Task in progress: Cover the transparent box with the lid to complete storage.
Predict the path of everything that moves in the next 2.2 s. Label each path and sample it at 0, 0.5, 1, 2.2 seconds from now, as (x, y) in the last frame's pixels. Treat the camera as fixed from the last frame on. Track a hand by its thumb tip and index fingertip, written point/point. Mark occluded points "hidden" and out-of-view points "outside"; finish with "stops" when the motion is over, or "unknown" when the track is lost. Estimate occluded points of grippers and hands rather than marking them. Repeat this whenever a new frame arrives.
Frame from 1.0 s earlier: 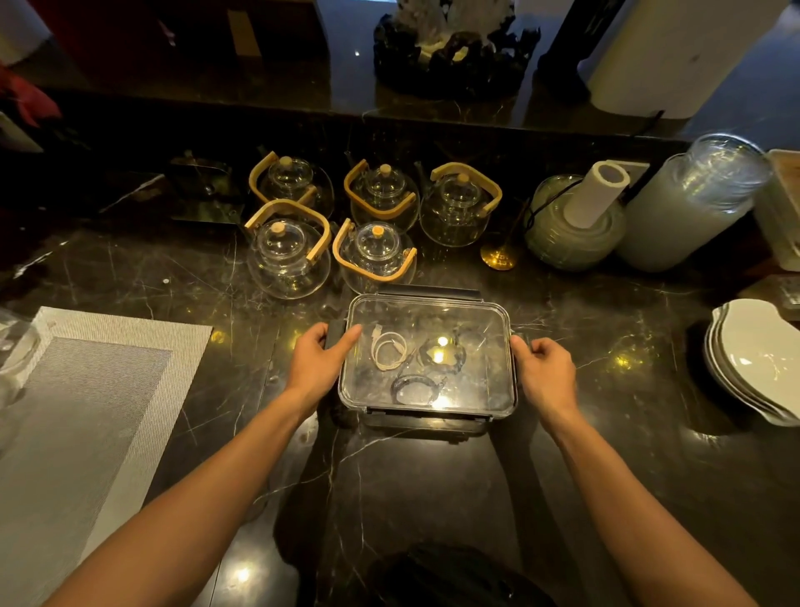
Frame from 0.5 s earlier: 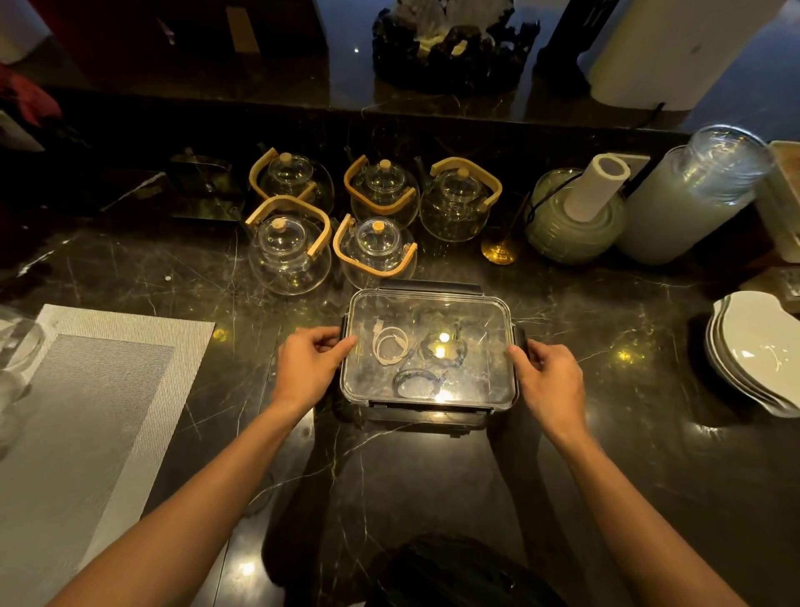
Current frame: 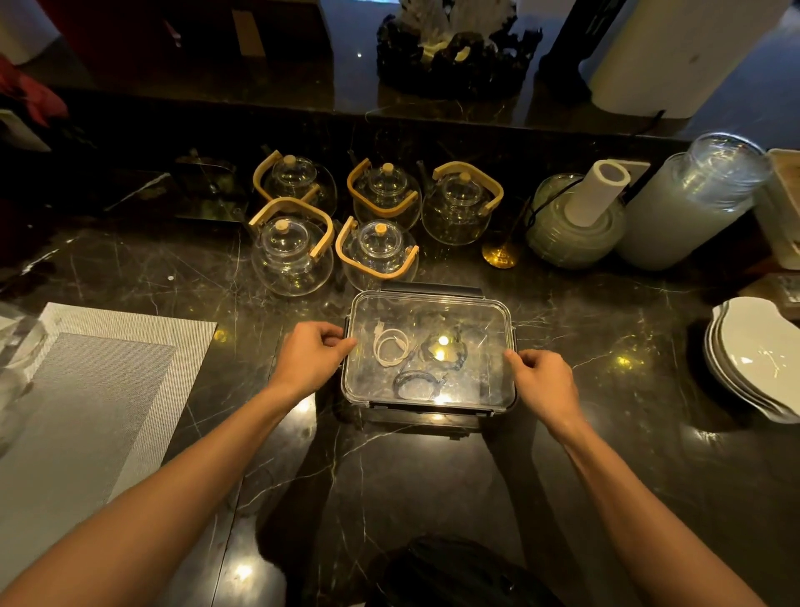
left hand: (357, 337)/(345, 329) (437, 307)/(435, 285) (441, 310)/(437, 289) (386, 366)/(374, 322)
right hand: (505, 348)/(513, 374) (431, 396)/(452, 337) (436, 422)/(449, 359) (453, 361)/(476, 324)

